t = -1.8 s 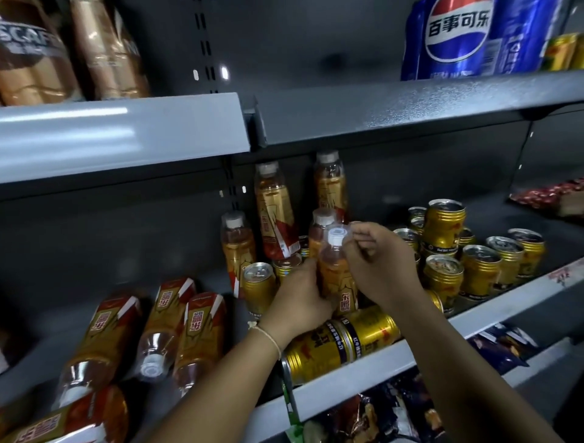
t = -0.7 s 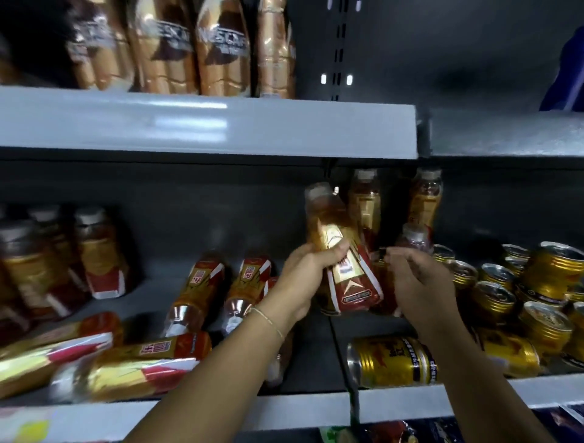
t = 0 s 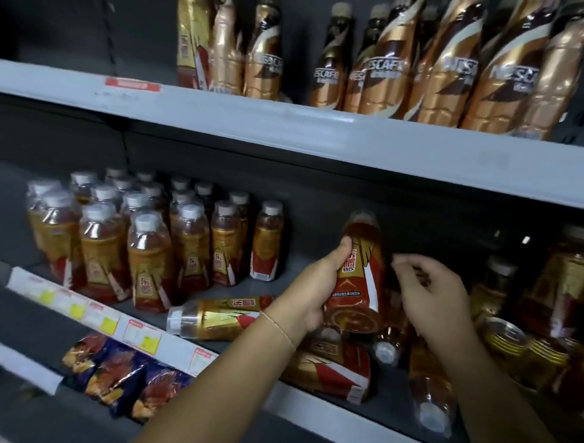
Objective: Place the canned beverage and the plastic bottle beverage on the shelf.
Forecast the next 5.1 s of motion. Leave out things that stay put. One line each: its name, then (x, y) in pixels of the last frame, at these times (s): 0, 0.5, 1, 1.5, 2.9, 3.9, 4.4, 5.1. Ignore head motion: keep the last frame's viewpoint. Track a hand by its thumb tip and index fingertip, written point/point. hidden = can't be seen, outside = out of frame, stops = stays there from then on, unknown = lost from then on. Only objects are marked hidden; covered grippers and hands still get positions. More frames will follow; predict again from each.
gold and red plastic drink bottle: (358, 274) (241, 233) (252, 234) (265, 251) (257, 251) stops
gold and red plastic drink bottle: outside outside outside outside outside outside outside (579, 332)
left hand: (352, 241)/(365, 268) (246, 216)/(247, 223) (256, 251)/(240, 225) (261, 267)/(251, 247) (283, 239)/(271, 259) (546, 368)/(523, 314) (541, 372)/(524, 321) (493, 354)/(483, 323)
right hand: (398, 259)/(391, 255) (291, 248)/(285, 246) (278, 275)/(285, 271) (282, 279)/(282, 279) (320, 249)/(321, 240) outside (577, 351)/outside (581, 322)/(571, 312)

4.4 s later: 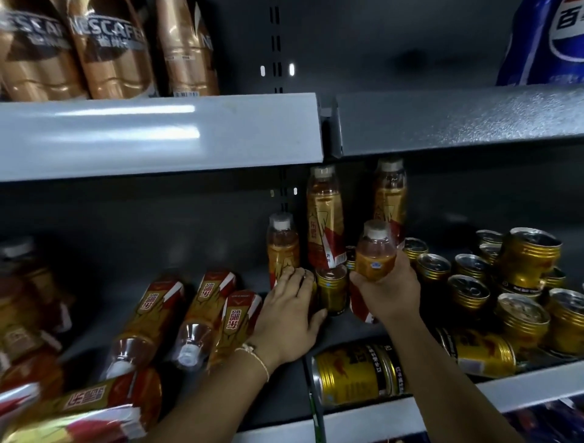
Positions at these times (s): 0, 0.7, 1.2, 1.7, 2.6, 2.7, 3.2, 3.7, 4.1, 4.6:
gold and red plastic drink bottle: (373, 267) (315, 267) (146, 298) outside outside outside outside outside stops
left hand: (325, 305)/(310, 265) (280, 310)/(276, 282) (117, 336)/(122, 314) outside outside outside outside (9, 401)/(31, 391) (218, 332)/(220, 325) (318, 302)/(319, 276)
right hand: (350, 272)/(385, 251) (304, 259)/(315, 248) (136, 293)/(164, 275) outside outside outside outside (93, 303)/(106, 288) (253, 275)/(256, 265) (364, 243)/(377, 235)

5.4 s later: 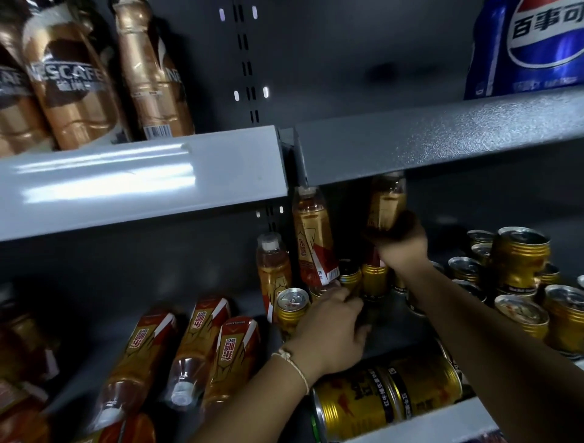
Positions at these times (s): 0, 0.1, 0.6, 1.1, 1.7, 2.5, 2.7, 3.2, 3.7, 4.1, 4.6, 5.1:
gold and red plastic drink bottle: (385, 215) (391, 212) (361, 260) (208, 291) (9, 343) (43, 335) (51, 330) (39, 336) (41, 322) stops
left hand: (367, 322)/(360, 300) (363, 320)/(357, 298) (344, 329)/(329, 300) (218, 365)/(196, 326) (26, 409)/(8, 380) outside/(2, 425) outside/(6, 421) outside/(10, 417) outside/(15, 409) (115, 370)/(129, 352) (261, 327)/(260, 296) (287, 318)/(287, 283)
right hand: (361, 231)/(383, 217) (365, 225)/(387, 215) (340, 263)/(358, 249) (182, 288)/(213, 282) outside/(36, 326) (30, 343)/(49, 336) (39, 340)/(56, 331) (35, 347)/(45, 323) (80, 339)/(96, 309) (171, 298)/(179, 284) (311, 262)/(319, 262) (294, 245)/(324, 220)

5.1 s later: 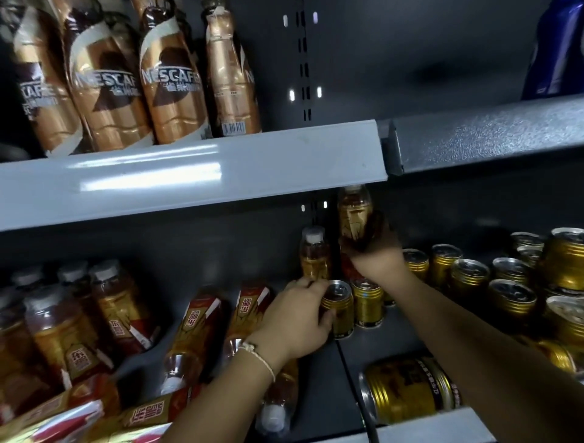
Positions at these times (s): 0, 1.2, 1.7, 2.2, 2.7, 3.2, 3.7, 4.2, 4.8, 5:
gold and red plastic drink bottle: (356, 228) (236, 279) (120, 309) (97, 325) (92, 338) (94, 336) (108, 330) stops
left hand: (336, 306)/(334, 273) (222, 326)/(230, 302) (74, 376)/(84, 347) (49, 415)/(51, 401) (62, 403)/(57, 398) (62, 413)/(51, 404) (100, 358)/(112, 350) (241, 302)/(237, 267) (288, 304)/(279, 278) (287, 302)/(276, 280)
right hand: (338, 239)/(367, 216) (230, 250)/(232, 268) (84, 286)/(132, 285) (58, 330)/(100, 305) (44, 348)/(97, 305) (59, 350)/(86, 317) (175, 308)/(175, 284) (288, 259)/(290, 253) (301, 271)/(313, 257) (300, 267)/(312, 254)

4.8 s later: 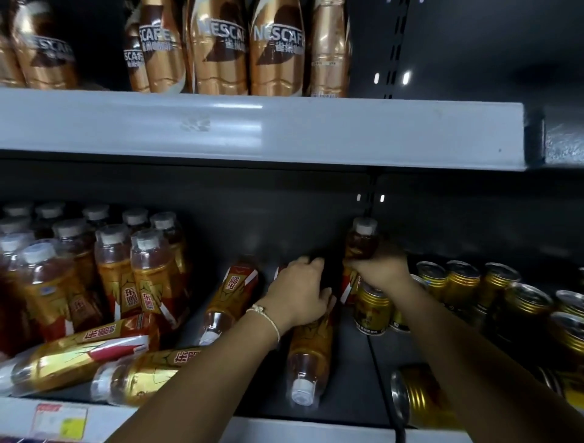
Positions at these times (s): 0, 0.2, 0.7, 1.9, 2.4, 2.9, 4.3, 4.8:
gold and red plastic drink bottle: (359, 258) (360, 257) (329, 258) (316, 258) stops
gold and red plastic drink bottle: (229, 301) (229, 301) (229, 301) (214, 315) (219, 310) (224, 269) (190, 256) (190, 256)
gold and red plastic drink bottle: (151, 376) (151, 376) (151, 376) (151, 376) (151, 376) (151, 376) (151, 376) (181, 382)
left hand: (329, 289)/(322, 262) (328, 287)/(319, 264) (328, 312)/(302, 308) (170, 309)/(188, 296) (177, 325)/(186, 326) (198, 311)/(199, 311) (170, 313)/(187, 306) (138, 317)/(151, 313)
right hand: (344, 260)/(357, 249) (343, 256)/(356, 246) (311, 262)/(327, 247) (223, 303)/(201, 286) (241, 327)/(202, 307) (223, 288)/(226, 259) (209, 289)/(220, 275) (177, 408)/(181, 356)

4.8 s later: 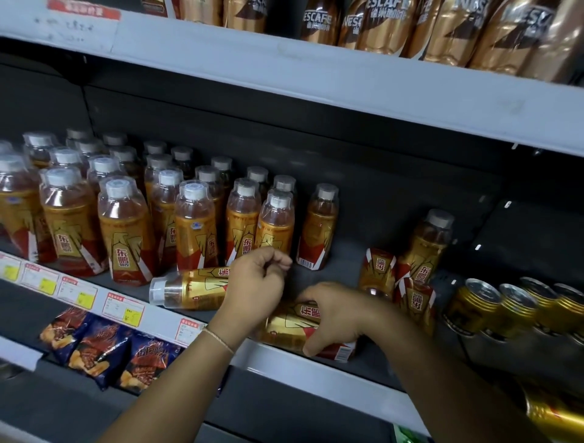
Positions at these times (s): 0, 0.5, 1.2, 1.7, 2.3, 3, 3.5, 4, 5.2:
gold and red plastic drink bottle: (301, 331) (323, 296) (344, 258) (348, 238) (353, 228) stops
gold and red plastic drink bottle: (376, 276) (376, 276) (376, 276) (376, 276) (382, 276) (377, 276) (376, 264) (436, 209) (298, 219)
left hand: (272, 266)/(292, 266) (294, 243)/(302, 242) (325, 236)/(337, 230) (314, 296)/(326, 268) (320, 298)/(326, 267) (352, 320)/(344, 301) (351, 312)/(337, 277) (362, 242)/(327, 209) (234, 286)/(242, 275)
right hand: (303, 352)/(295, 308) (320, 329)/(323, 282) (320, 289)/(343, 261) (329, 267)/(354, 246) (351, 269)/(371, 258) (349, 273)/(365, 281) (381, 290)/(368, 266) (328, 291)/(345, 257) (317, 274)/(345, 263)

